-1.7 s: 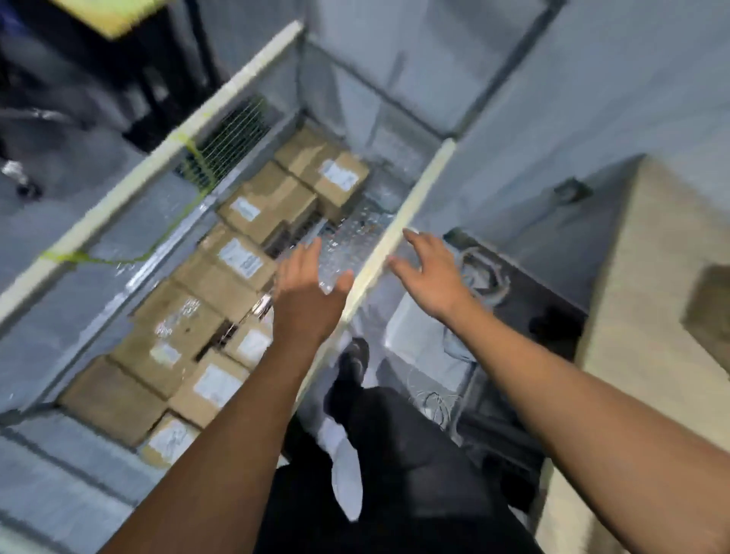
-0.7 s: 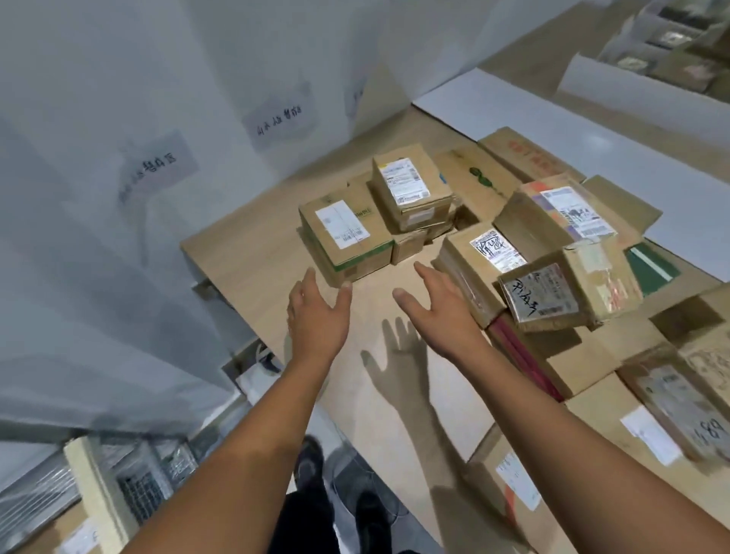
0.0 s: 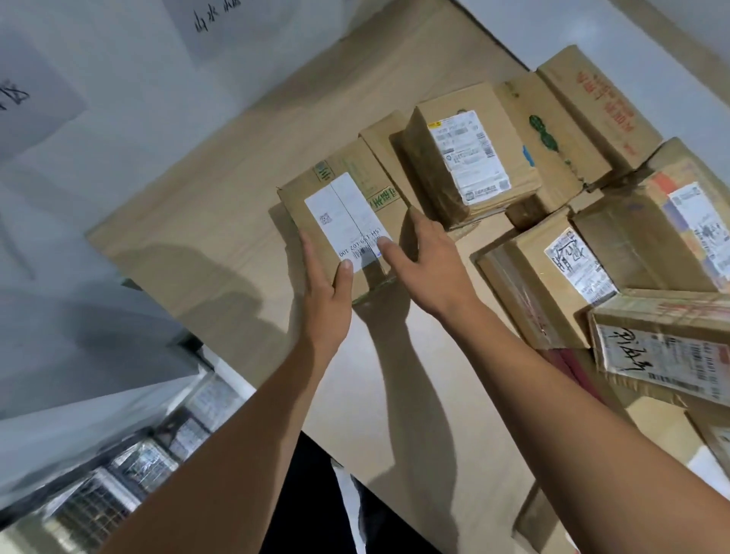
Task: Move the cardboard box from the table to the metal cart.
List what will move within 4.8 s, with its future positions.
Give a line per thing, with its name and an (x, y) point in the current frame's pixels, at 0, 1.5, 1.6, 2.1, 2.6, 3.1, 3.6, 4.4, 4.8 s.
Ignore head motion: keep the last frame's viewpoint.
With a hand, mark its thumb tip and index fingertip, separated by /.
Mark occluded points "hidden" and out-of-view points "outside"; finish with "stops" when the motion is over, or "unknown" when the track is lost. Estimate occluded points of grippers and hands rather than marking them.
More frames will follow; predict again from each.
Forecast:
cardboard box with green print and white label: (346, 217) outside outside outside outside outside stops
left hand: (345, 259)/(303, 228) outside outside outside outside outside outside (453, 254)/(411, 209) (474, 176)/(456, 142)
right hand: (380, 235)/(412, 205) outside outside outside outside outside outside (517, 278)/(541, 241) (535, 175)/(560, 166)

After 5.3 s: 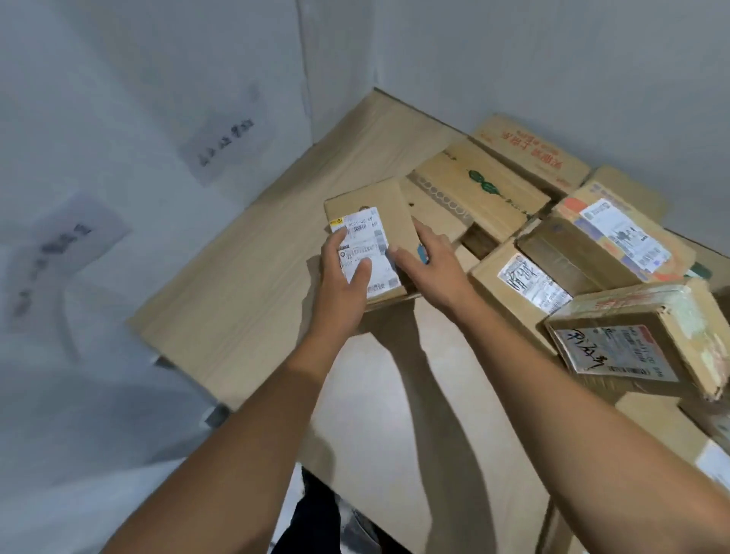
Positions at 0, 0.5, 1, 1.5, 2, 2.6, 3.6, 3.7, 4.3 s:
small cardboard box with yellow-cornered label and blue sticker: (371, 240) outside outside outside outside outside stops
left hand: (362, 261)/(344, 230) outside outside outside outside outside (360, 449)/(309, 407) (383, 402)/(337, 365) (407, 252)/(379, 232)
right hand: (391, 247)/(404, 216) outside/(166, 529) outside outside outside outside (416, 405)/(427, 348) (443, 370)/(453, 321) (427, 252)/(445, 235)

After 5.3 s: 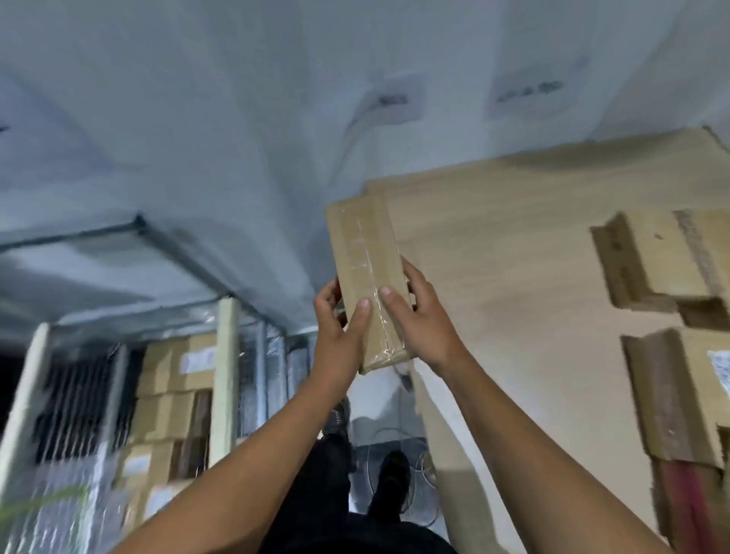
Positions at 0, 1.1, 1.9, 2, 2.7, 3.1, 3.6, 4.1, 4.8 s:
long narrow plain cardboard box: (371, 280) (182, 424) (230, 425) (230, 425) (214, 427) stops
small cardboard box with circle-patterned tape: (662, 257) (662, 257) (662, 257) (662, 257) (662, 257) (662, 257) (662, 257) (663, 254) (477, 264)
left hand: (369, 301)/(345, 278) (175, 428)/(175, 445) (230, 426)/(207, 442) (230, 427)/(208, 439) (129, 395)/(116, 397) (318, 306)/(297, 279) (610, 298)/(584, 266) (666, 278)/(663, 245) (480, 262)/(472, 229)
right hand: (380, 289)/(391, 258) (169, 419)/(181, 408) (208, 415)/(220, 414) (209, 416)/(220, 413) (146, 372)/(142, 337) (341, 307)/(371, 264) (674, 321)/(727, 312) (692, 271)/outside (509, 253)/(518, 248)

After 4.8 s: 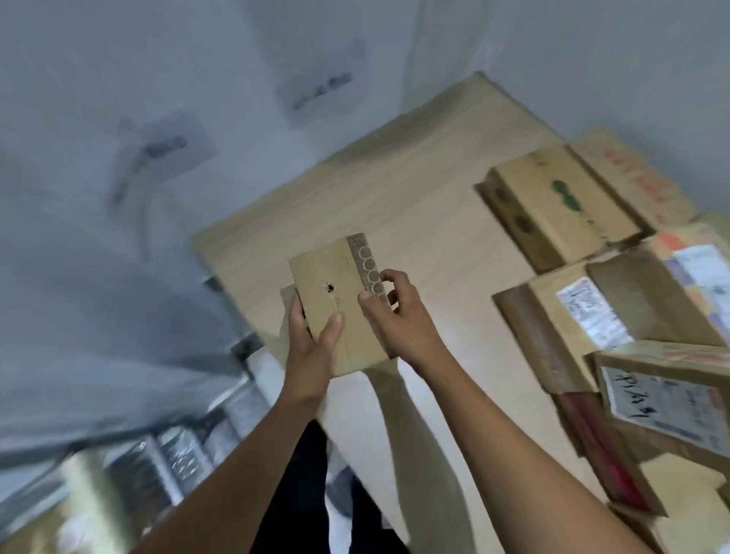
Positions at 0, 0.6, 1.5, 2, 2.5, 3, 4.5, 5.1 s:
small cardboard box with circle-patterned tape: (342, 303) outside (161, 488) (175, 470) (168, 484) stops
taped cardboard box with red-cornered handwritten label: (664, 400) hidden hidden hidden hidden hidden outside (623, 512)
left hand: (339, 313)/(316, 279) outside (116, 533)/(106, 534) outside/(128, 552) (122, 545)/outside outside (703, 407)/(685, 341) (582, 473)/(525, 408)
right hand: (363, 293)/(372, 275) outside (102, 520)/(95, 508) (119, 506)/(112, 493) (112, 521)/(98, 510) outside outside (621, 495)/(664, 416)

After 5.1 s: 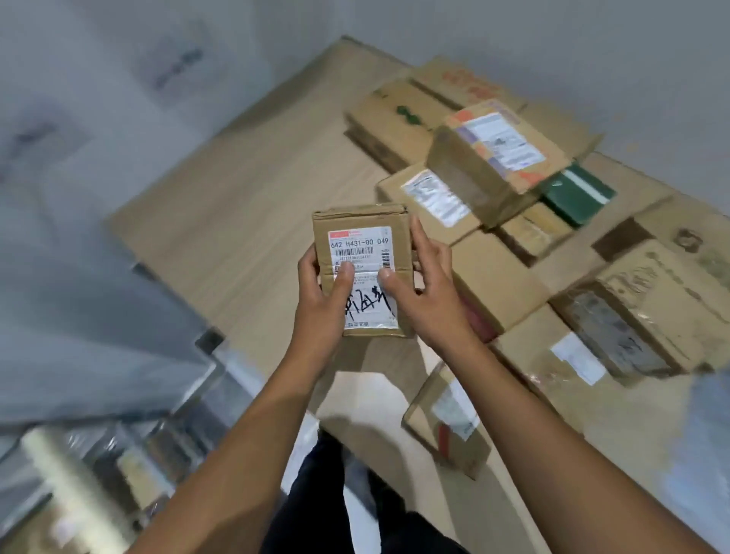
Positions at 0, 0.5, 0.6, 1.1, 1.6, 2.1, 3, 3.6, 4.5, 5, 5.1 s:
taped cardboard box with red-cornered handwritten label: (364, 271) outside outside outside outside outside outside stops
brown cardboard box with black-scribbled label: (428, 203) (428, 203) (428, 203) (428, 203) (428, 203) (428, 203) (428, 203) (428, 203) (424, 208) (372, 237) (349, 269)
left hand: (354, 265)/(332, 246) outside outside outside outside outside outside (327, 401)/(285, 374) (418, 223)/(381, 210) (363, 247)/(353, 234) (337, 285)/(324, 268)
right hand: (384, 273)/(414, 214) outside outside outside outside outside outside (401, 366)/(414, 313) (443, 229)/(467, 209) (402, 246)/(417, 228) (373, 273)/(390, 258)

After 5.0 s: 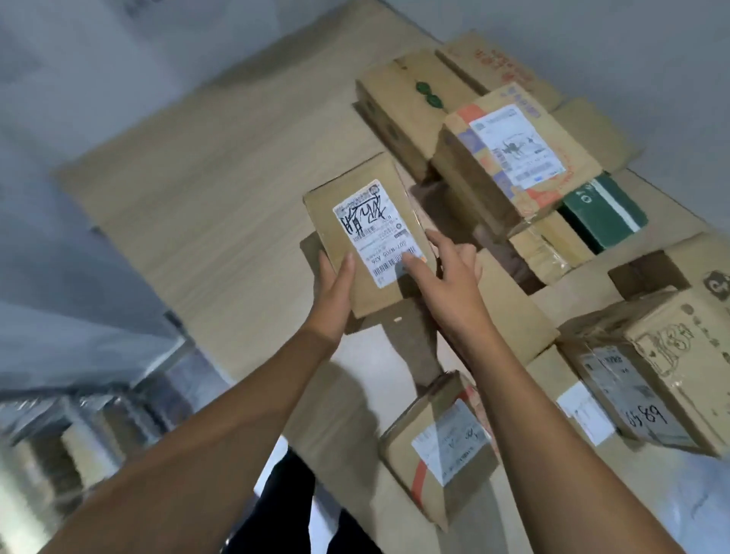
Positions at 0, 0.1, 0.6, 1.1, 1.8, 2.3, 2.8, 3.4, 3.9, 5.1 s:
brown cardboard box with black-scribbled label: (368, 234) (332, 276) outside outside outside outside outside hidden hidden hidden
cardboard box with orange and purple pattern: (513, 158) (513, 158) (513, 158) (513, 158) (513, 158) (513, 158) (513, 158) (513, 158) (516, 164) outside
left hand: (357, 250)/(346, 231) (319, 294)/(306, 271) outside outside outside outside outside (259, 237)/(236, 193) (459, 146)/(421, 140) outside
right hand: (403, 255)/(422, 233) (364, 287)/(387, 268) outside/(4, 539) outside outside outside (28, 511)/(37, 445) (365, 233)/(408, 189) (542, 152)/(591, 138) outside

